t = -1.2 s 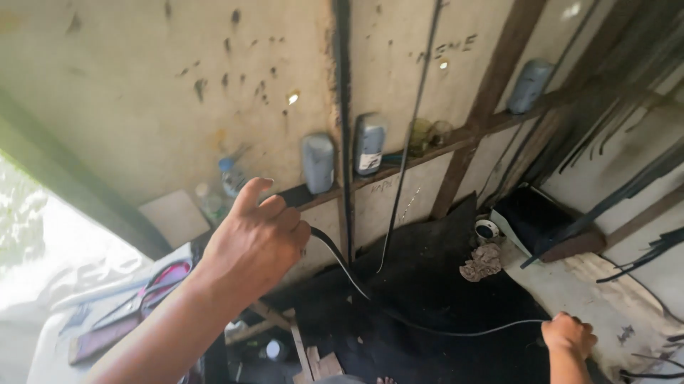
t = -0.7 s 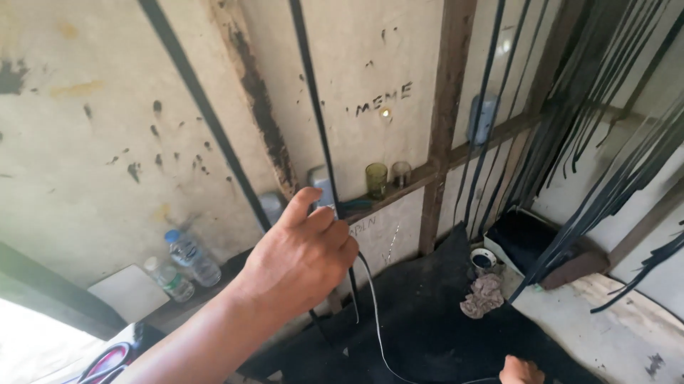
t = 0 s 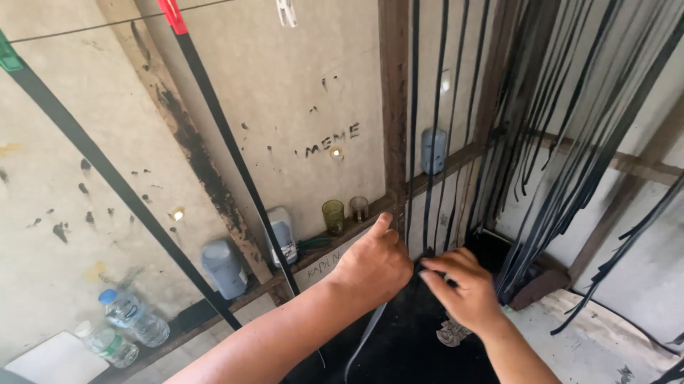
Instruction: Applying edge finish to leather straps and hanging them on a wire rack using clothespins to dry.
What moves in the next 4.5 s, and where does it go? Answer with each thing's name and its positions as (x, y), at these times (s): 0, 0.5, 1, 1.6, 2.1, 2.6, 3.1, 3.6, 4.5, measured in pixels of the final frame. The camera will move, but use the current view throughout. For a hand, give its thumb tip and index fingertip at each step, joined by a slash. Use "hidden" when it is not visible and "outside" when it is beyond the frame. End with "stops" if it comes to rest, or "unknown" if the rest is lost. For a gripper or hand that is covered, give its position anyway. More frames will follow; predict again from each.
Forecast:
black leather strap: (369, 331) (409, 316) (401, 312) (378, 247) (389, 184) (396, 153) (386, 137) (386, 132) (380, 129)
white clothespin: (286, 11) (286, 11) (286, 11) (286, 11) outside outside outside outside outside
left hand: (396, 271)/(386, 270) (393, 259)/(380, 261) (396, 253)/(386, 245) (304, 153)/(304, 146) (277, 47)/outside outside outside outside outside
right hand: (423, 276)/(424, 265) (399, 266)/(404, 266) (402, 254)/(407, 261) (385, 158)/(391, 149) (374, 104)/(374, 98) (373, 70)/(375, 64) (364, 52)/(365, 46) (361, 45)/(360, 38) (366, 51)/(362, 43)

